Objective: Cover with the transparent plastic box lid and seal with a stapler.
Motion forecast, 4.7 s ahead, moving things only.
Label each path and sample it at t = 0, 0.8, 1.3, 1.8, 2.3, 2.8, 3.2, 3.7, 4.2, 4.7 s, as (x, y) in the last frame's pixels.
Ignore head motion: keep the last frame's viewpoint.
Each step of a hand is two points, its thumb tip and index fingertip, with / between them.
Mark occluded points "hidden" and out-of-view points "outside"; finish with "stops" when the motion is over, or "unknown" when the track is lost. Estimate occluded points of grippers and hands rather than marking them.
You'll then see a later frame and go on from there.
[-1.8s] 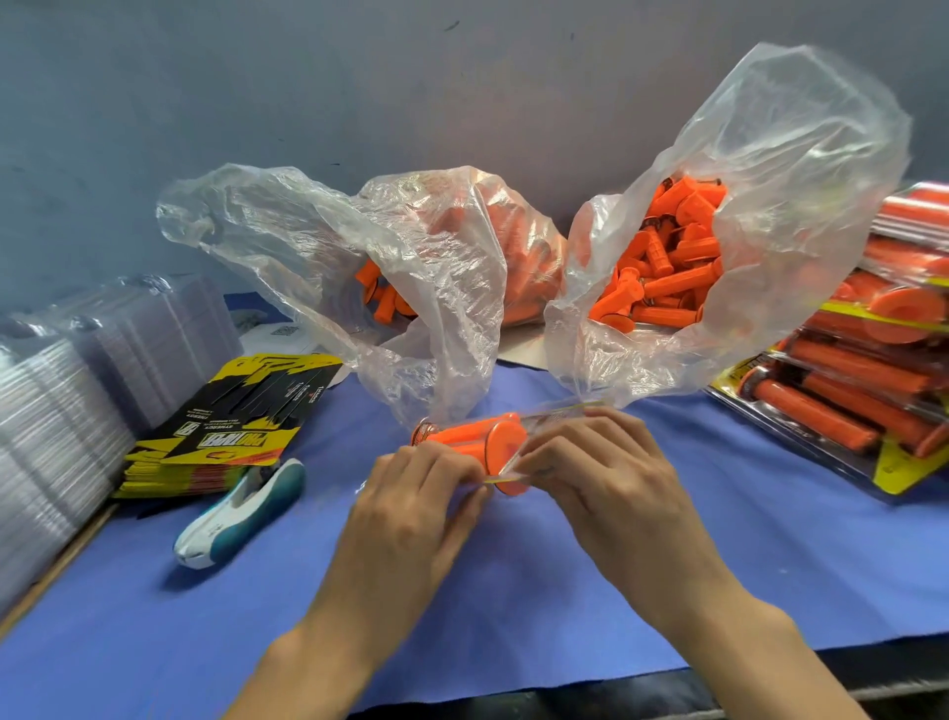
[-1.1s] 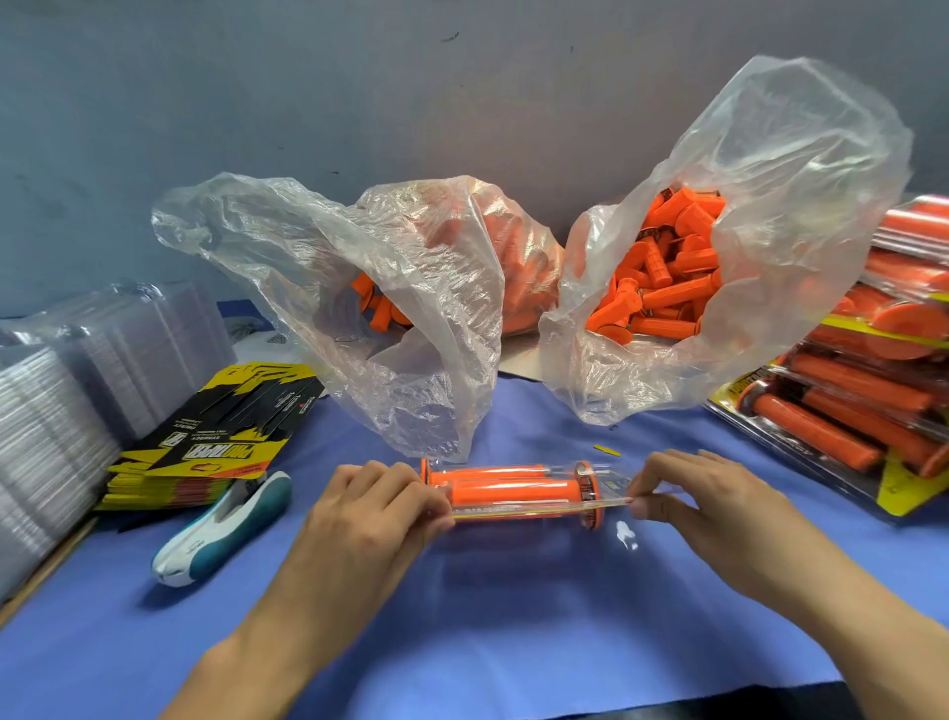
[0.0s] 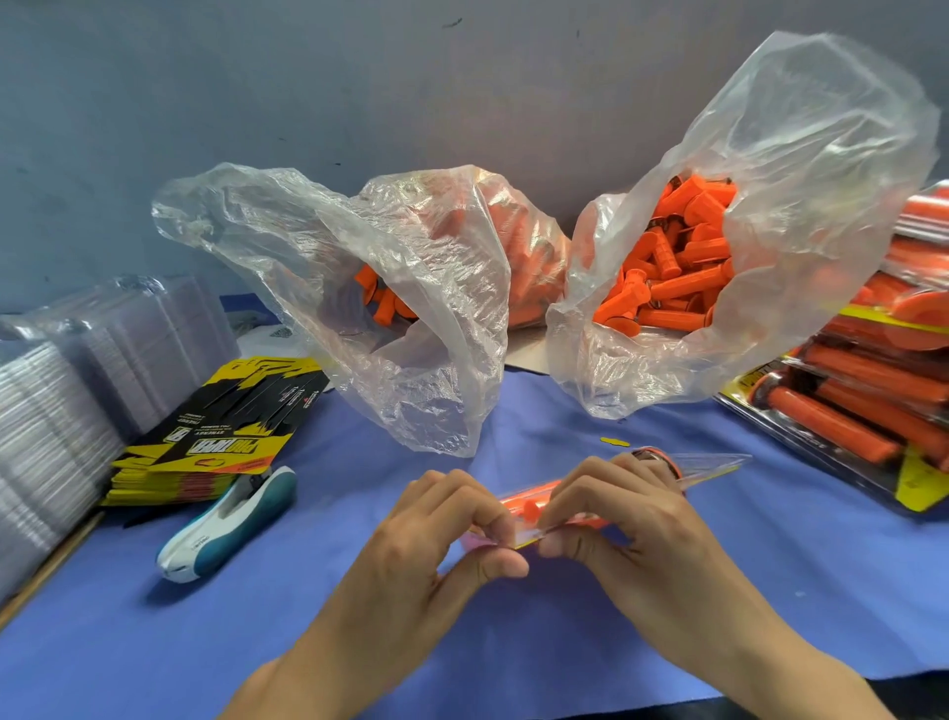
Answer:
blister pack of two orange grips: (571, 497) (589, 499) (576, 502) (589, 522) (583, 515) (585, 521) (583, 524) (549, 497) (541, 503) (529, 518)
left hand: (529, 547)/(513, 543) (495, 546)/(490, 544) (487, 539)/(486, 533) (470, 537)/(458, 526) (426, 499)/(435, 488) (465, 538)/(469, 529) (453, 511)/(471, 550) (451, 533)/(436, 556) (500, 604)/(489, 606) (454, 510)/(453, 543)
right hand: (537, 531)/(545, 532) (509, 576)/(532, 577) (505, 547)/(529, 563) (505, 580)/(538, 604) (502, 583)/(527, 595) (484, 591)/(485, 589) (481, 593)/(477, 584) (536, 608)/(518, 589) (515, 607)/(505, 607) (522, 622)/(509, 645)

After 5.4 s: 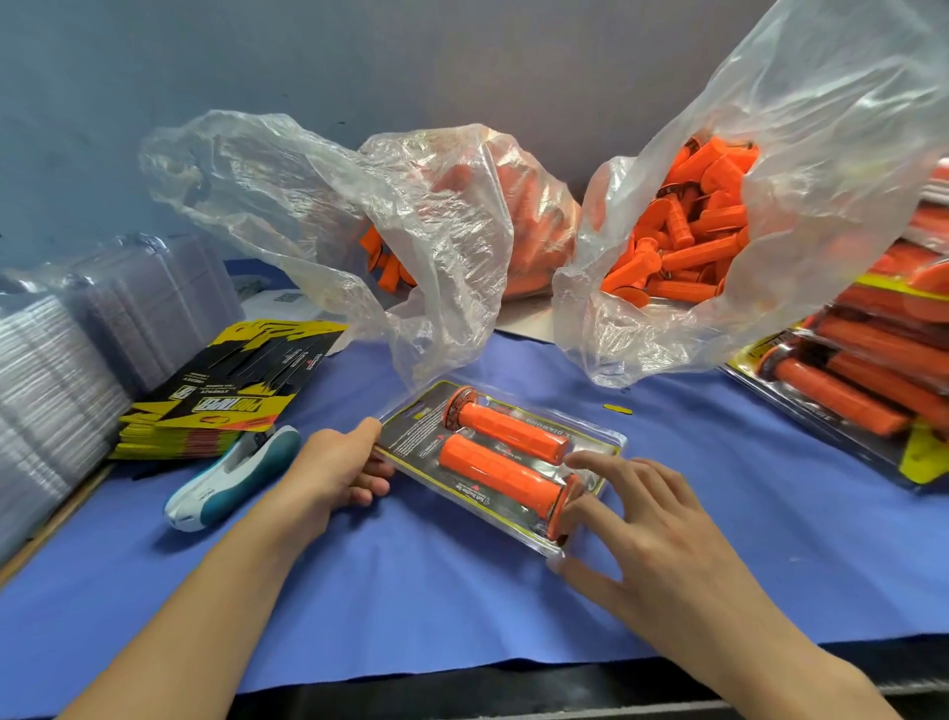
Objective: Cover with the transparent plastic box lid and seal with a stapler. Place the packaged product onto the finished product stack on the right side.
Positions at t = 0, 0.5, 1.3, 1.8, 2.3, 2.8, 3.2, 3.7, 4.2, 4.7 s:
blister pack of two orange grips: (501, 457) (536, 462) (542, 484) (509, 456) (543, 446) (619, 428) (941, 289) outside outside outside
left hand: (375, 432)/(386, 461) (353, 375)/(395, 398) (412, 425)/(437, 455) (395, 435)/(424, 467) (393, 403)/(416, 409) (535, 397)/(566, 331) (737, 256)/(724, 231) outside outside outside
right hand: (558, 551)/(568, 532) (672, 363)/(642, 396) (651, 402)/(599, 423) (618, 413)/(583, 364) (632, 409)/(596, 395) (636, 428)/(579, 422) (744, 395)/(670, 378) outside outside outside

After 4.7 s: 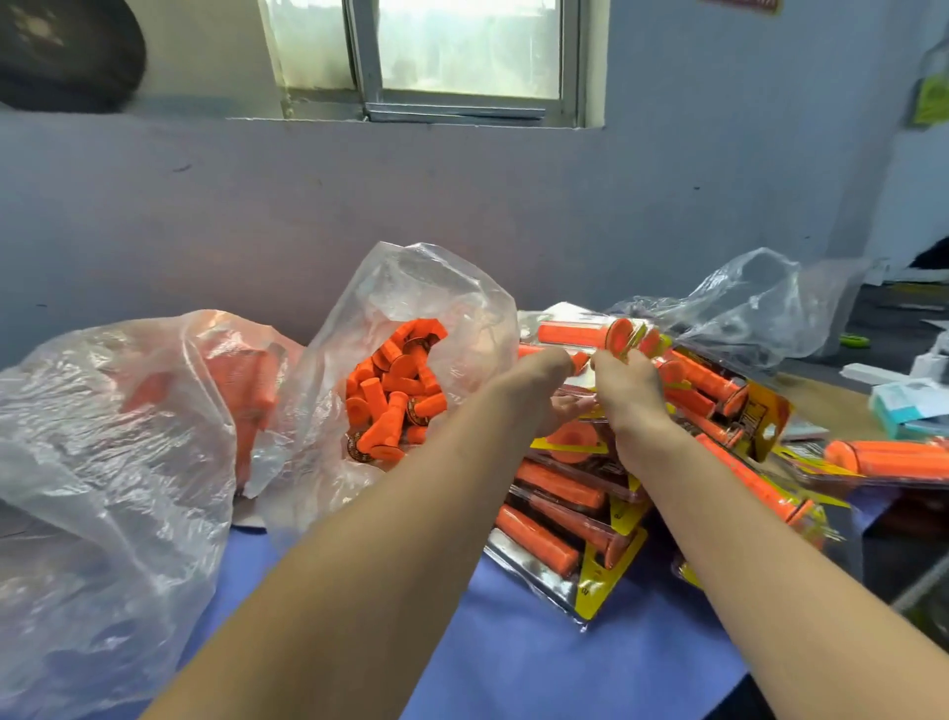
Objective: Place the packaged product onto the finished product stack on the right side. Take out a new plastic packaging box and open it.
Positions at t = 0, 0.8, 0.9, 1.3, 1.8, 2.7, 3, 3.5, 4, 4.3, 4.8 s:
blister pack of two orange grips: (575, 341) (442, 410) (442, 410) hidden hidden hidden hidden hidden hidden hidden hidden
left hand: (580, 378)/(587, 372) (315, 547)/(326, 553) (187, 603)/(196, 621) outside unknown
right hand: (599, 356)/(619, 351) (295, 558)/(308, 490) (157, 627)/(175, 538) outside unknown

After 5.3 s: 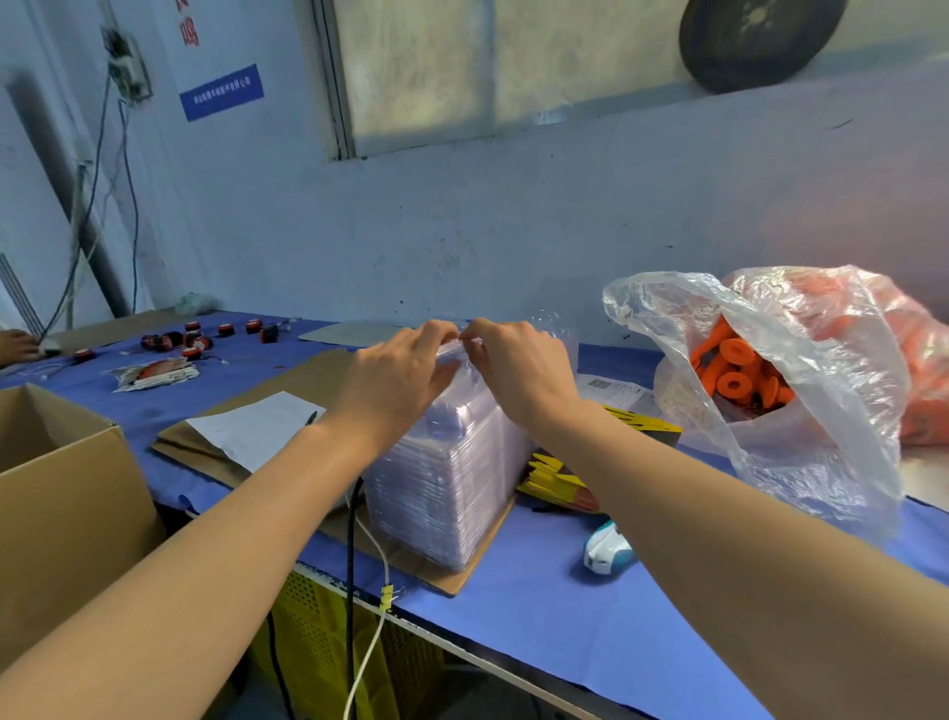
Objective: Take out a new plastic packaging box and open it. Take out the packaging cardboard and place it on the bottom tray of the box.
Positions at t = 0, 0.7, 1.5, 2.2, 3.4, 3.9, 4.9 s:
clear plastic clamshell box: (472, 364) (603, 209) outside stops
black card with yellow border: hidden hidden hidden (646, 468) (827, 522) (864, 585) (830, 629)
yellow and black ProTaper card: (630, 425) (630, 425) (630, 425) (636, 450) (615, 505) (629, 502) (629, 502)
left hand: (460, 355)/(444, 333) (398, 160)/(437, 210) (686, 493)/(661, 509) (627, 462)/(616, 460) (702, 406)/(716, 435) (733, 484)/(716, 504) (724, 522)/(708, 538)
right hand: (476, 340)/(470, 337) (793, 165)/(843, 87) outside (904, 550)/(881, 513) (925, 506)/(848, 510) outside outside

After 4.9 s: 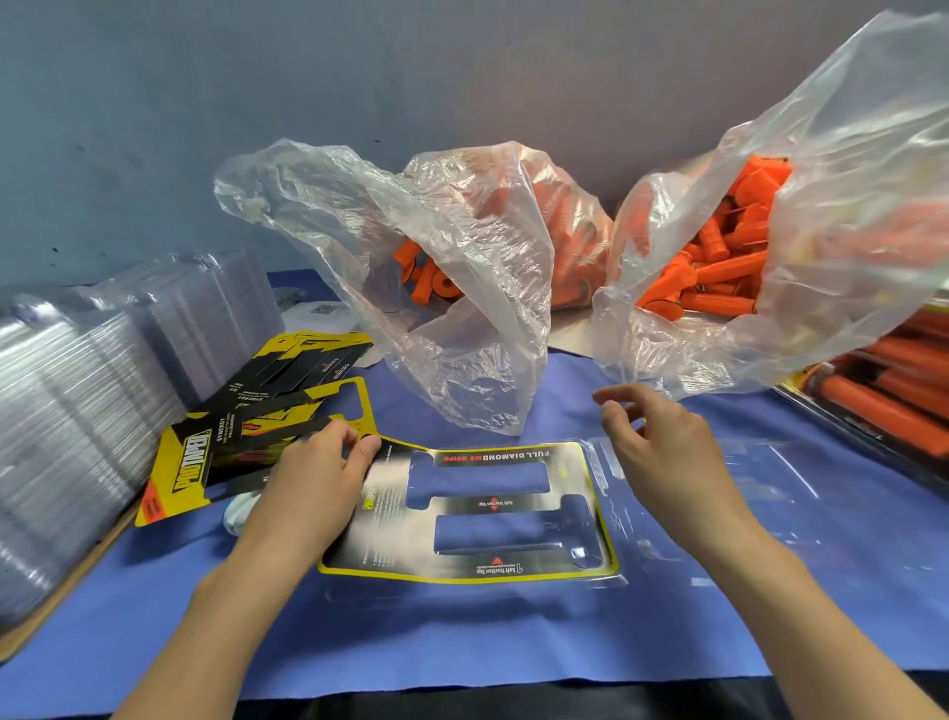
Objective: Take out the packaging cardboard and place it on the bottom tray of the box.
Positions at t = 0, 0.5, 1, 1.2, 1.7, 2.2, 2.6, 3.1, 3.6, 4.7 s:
left hand: (375, 432)/(361, 455) (371, 436)/(358, 467) (343, 478)/(338, 512) (381, 504)/(359, 483) (392, 554)/(363, 492) (358, 511)/(331, 466) (345, 459)/(352, 457) (444, 491)/(439, 453) (611, 599)/(615, 557) (438, 431)/(442, 426)
right hand: (610, 403)/(592, 401) (596, 419)/(578, 411) (496, 480)/(486, 447) (467, 515)/(463, 456) (463, 516)/(461, 459) (506, 452)/(504, 413) (567, 410)/(563, 381) (605, 439)/(584, 417) (579, 461)/(567, 442) (597, 441)/(583, 407)

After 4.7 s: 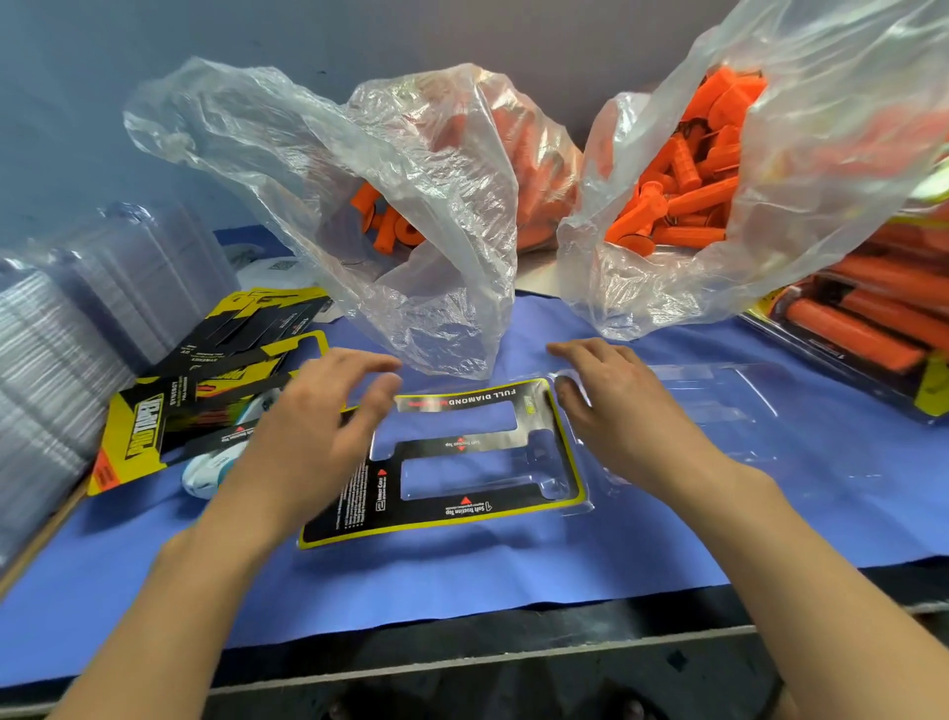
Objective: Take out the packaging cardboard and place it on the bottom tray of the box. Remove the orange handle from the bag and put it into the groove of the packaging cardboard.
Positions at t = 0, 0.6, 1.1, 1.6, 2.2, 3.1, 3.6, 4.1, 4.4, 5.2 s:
orange handle grip: hidden hidden hidden hidden hidden (723, 158) (657, 160) (495, 247) (408, 273) (425, 325)
left hand: (393, 375)/(400, 370) (314, 480)/(311, 495) (322, 520)/(314, 512) (281, 364)/(298, 387) (654, 235)/(681, 242) (724, 167)/(717, 123) (700, 193)/(707, 100) (435, 270)/(433, 257) (346, 288)/(341, 288) (365, 334)/(326, 281)
right hand: (562, 376)/(549, 344) (476, 395)/(467, 348) (456, 400)/(449, 351) (479, 334)/(476, 290) (663, 253)/(648, 220) (741, 229)/(725, 225) (604, 211)/(651, 170) (468, 228)/(441, 255) (450, 273)/(427, 279) (473, 329)/(453, 310)

